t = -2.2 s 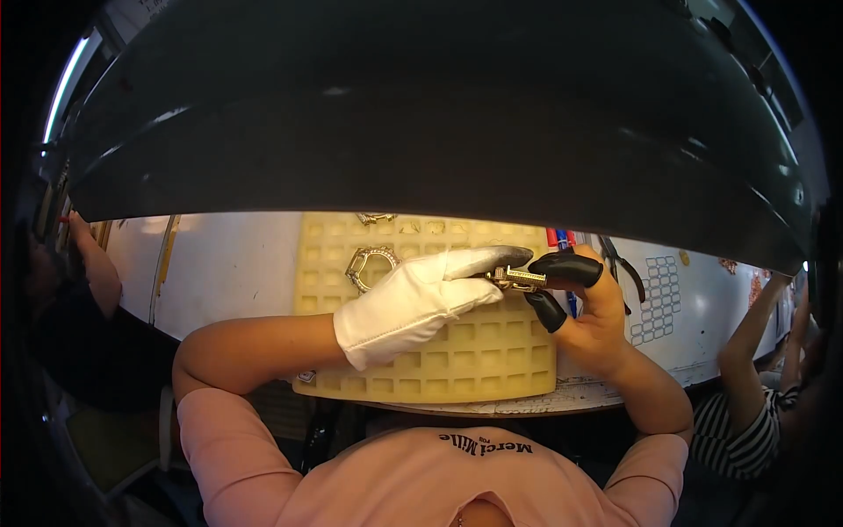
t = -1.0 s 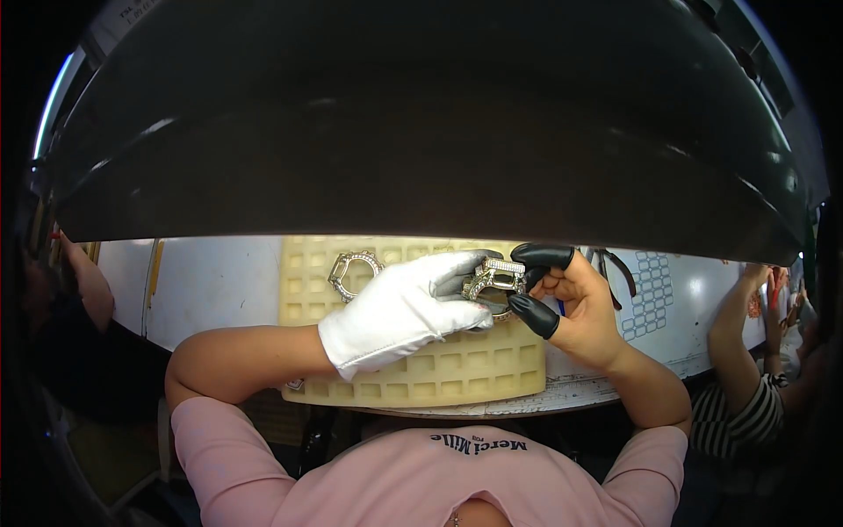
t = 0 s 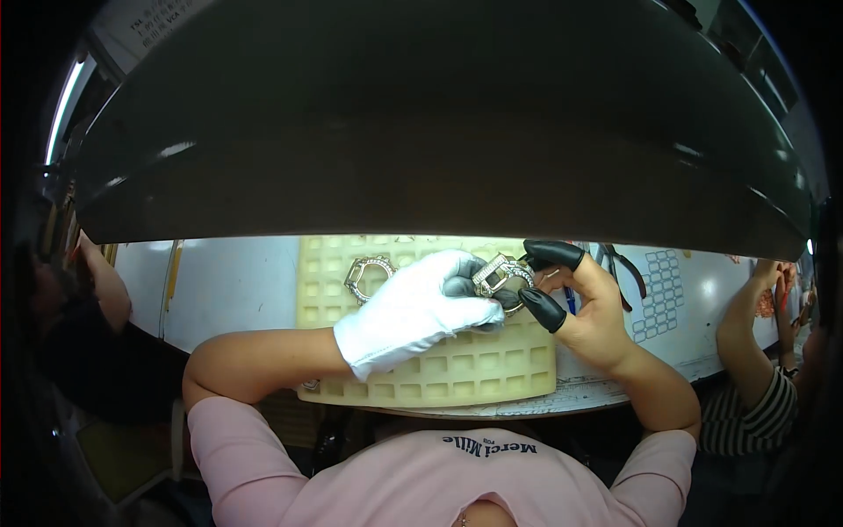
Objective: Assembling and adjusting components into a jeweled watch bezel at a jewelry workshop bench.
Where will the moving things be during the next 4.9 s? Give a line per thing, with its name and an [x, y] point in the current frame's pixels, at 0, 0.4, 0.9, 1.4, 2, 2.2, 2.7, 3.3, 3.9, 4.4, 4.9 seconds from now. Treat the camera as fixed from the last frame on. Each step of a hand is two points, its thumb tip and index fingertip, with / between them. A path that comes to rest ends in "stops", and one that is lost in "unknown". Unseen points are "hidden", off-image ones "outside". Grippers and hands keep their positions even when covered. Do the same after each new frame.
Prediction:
jeweled metal watch bezel: [504, 283] [512, 285] [519, 288] [518, 298] [493, 283] [489, 298] [510, 279] stops
left hand: [499, 310]/[494, 284] [499, 317]/[498, 287] [506, 326]/[505, 295] [514, 309]/[511, 299] [494, 274]/[496, 278] [491, 266]/[501, 276] [504, 320]/[515, 261] [507, 320]/[514, 269] [501, 324]/[506, 271] [506, 322]/[520, 268] [501, 296]/[503, 293]
right hand: [527, 303]/[527, 253] [529, 293]/[521, 250] [532, 284]/[519, 250] [526, 305]/[511, 265] [516, 319]/[522, 268] [505, 328]/[517, 255] [510, 316]/[537, 250] [505, 324]/[540, 256] [507, 314]/[531, 265] [508, 317]/[541, 248] [509, 312]/[536, 248]

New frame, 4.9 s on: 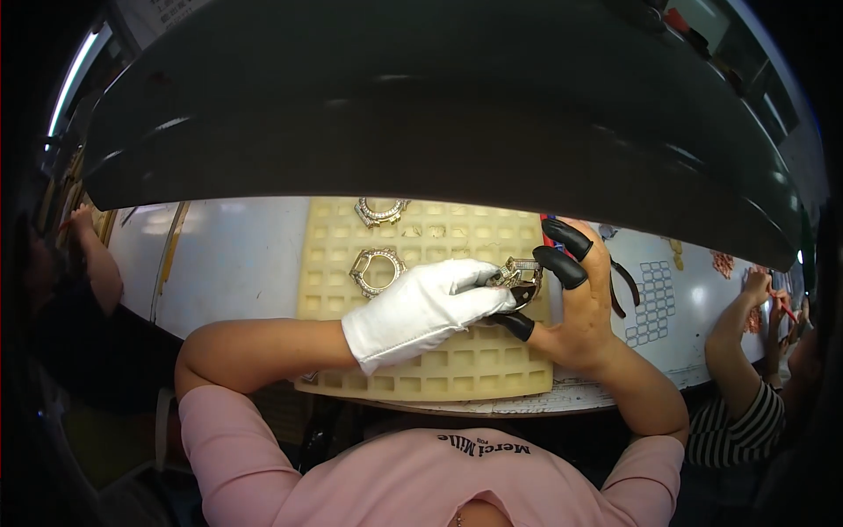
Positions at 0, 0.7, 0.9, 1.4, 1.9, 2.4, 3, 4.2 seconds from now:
left hand: [503, 296]/[503, 294] [506, 318]/[526, 273] [509, 321]/[519, 263] [510, 301]/[515, 262] [508, 295]/[513, 256] [496, 297]/[504, 255] [502, 303]/[506, 272] [503, 314]/[503, 278]
right hand: [508, 312]/[539, 250] [515, 314]/[536, 245] [512, 317]/[534, 243] [508, 324]/[530, 238] [511, 323]/[530, 239] [528, 310]/[547, 235] [528, 306]/[536, 255] [527, 296]/[533, 246]

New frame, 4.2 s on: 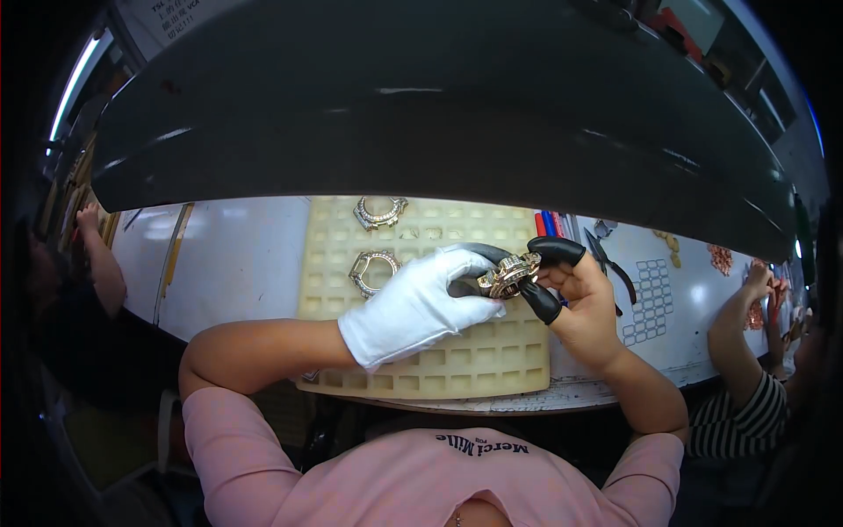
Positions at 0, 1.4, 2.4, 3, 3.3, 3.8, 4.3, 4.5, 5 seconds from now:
jeweled metal watch bezel: [508, 274] [501, 281] [503, 292] [504, 289] [506, 284] [502, 283] [531, 254] [526, 212] hidden
left hand: [501, 313]/[501, 278] [494, 312]/[490, 286] [495, 326]/[497, 301] [495, 322]/[501, 290] [490, 314]/[495, 289] [482, 300]/[493, 267] [492, 309]/[492, 247] [496, 372]/[523, 346] [494, 379]/[526, 353]
right hand: [525, 295]/[530, 246] [518, 301]/[521, 267] [525, 298]/[524, 267] [521, 301]/[521, 269] [524, 296]/[526, 266] [522, 299]/[531, 283] [544, 268]/[549, 240] [560, 226]/[555, 216] [435, 217]/[434, 185]

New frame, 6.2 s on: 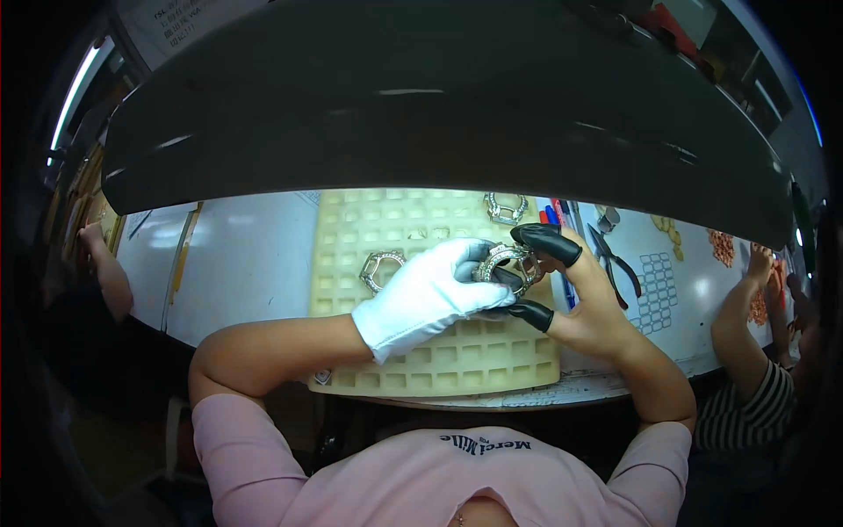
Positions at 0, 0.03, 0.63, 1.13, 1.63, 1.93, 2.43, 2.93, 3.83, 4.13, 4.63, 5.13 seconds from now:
jeweled metal watch bezel: [507, 269] [508, 268] [511, 277] [512, 275] [512, 284] [516, 291] [500, 292] [511, 288] [513, 275] [505, 286] [511, 291] [513, 291]
left hand: [510, 291]/[508, 261] [509, 289]/[509, 262] [509, 287]/[514, 271] [513, 321]/[520, 271] [515, 321]/[518, 278] [516, 313]/[518, 285] [516, 306]/[507, 294] [513, 320]/[520, 276] [515, 303]/[502, 282] [508, 302]/[491, 316] [509, 323]/[522, 295] [511, 324]/[524, 295]
right hand: [520, 307]/[521, 240] [524, 302]/[526, 238] [538, 281]/[527, 244] [539, 272]/[528, 241] [538, 274]/[522, 248] [542, 271]/[521, 254] [522, 316]/[507, 272] [530, 286]/[519, 251] [527, 295]/[526, 263] [526, 307]/[515, 272] [530, 294]/[516, 259] [530, 290]/[514, 260]

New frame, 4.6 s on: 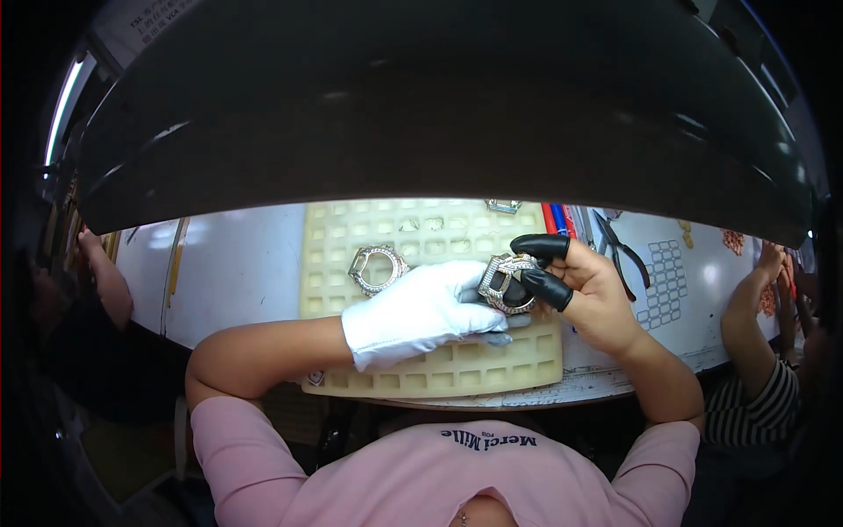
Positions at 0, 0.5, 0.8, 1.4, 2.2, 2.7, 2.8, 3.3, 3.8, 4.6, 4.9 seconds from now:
left hand: [509, 319]/[523, 286] [511, 320]/[525, 286] [517, 303]/[527, 282] [497, 263]/[507, 257] [496, 300]/[501, 271] [507, 306]/[496, 297] [511, 305]/[503, 296] [505, 329]/[506, 294] [514, 328]/[511, 299] [490, 305]/[495, 284] [487, 296]/[496, 274]
right hand: [532, 286]/[515, 247] [532, 281]/[514, 248] [530, 284]/[517, 251] [525, 299]/[531, 267] [527, 289]/[535, 258] [530, 292]/[532, 267] [532, 287]/[531, 258] [533, 285]/[518, 252] [528, 288]/[518, 253] [527, 288]/[526, 249] [531, 285]/[530, 245]

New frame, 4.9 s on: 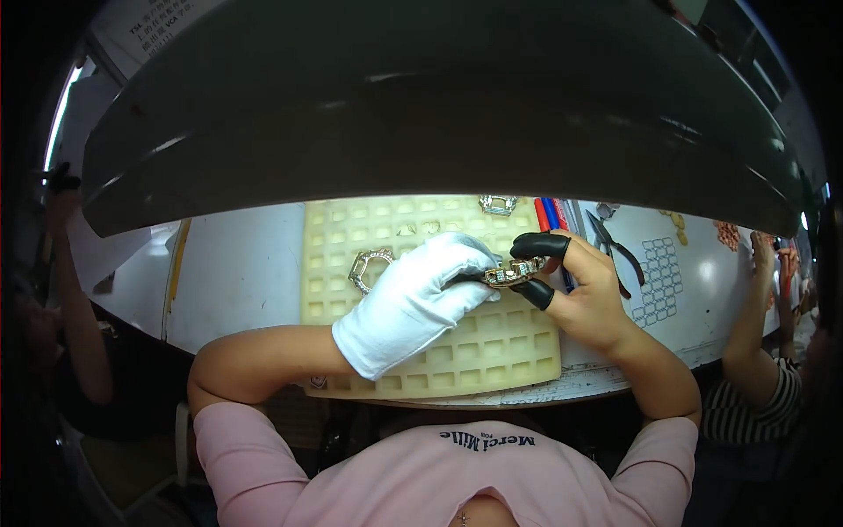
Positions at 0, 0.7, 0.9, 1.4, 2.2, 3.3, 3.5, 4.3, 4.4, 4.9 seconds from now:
jeweled metal watch bezel: [511, 273] [504, 263] [504, 269] [498, 253] [501, 251] [503, 263] [505, 267] [510, 271] stops
left hand: [482, 297]/[490, 276] [493, 292]/[486, 231] [496, 300]/[493, 236] [504, 277]/[497, 237] [496, 291]/[489, 229] [500, 284]/[502, 251] [503, 279]/[509, 258] [498, 300]/[514, 253] [495, 307]/[514, 257] [496, 315]/[515, 260]
right hand: [525, 285]/[523, 246] [533, 271]/[517, 244] [540, 264]/[517, 247] [534, 266]/[522, 234] [546, 252]/[527, 239] [528, 287]/[520, 241] [538, 282]/[528, 251] [537, 282]/[539, 250] [535, 280]/[536, 248] [527, 277]/[525, 254]

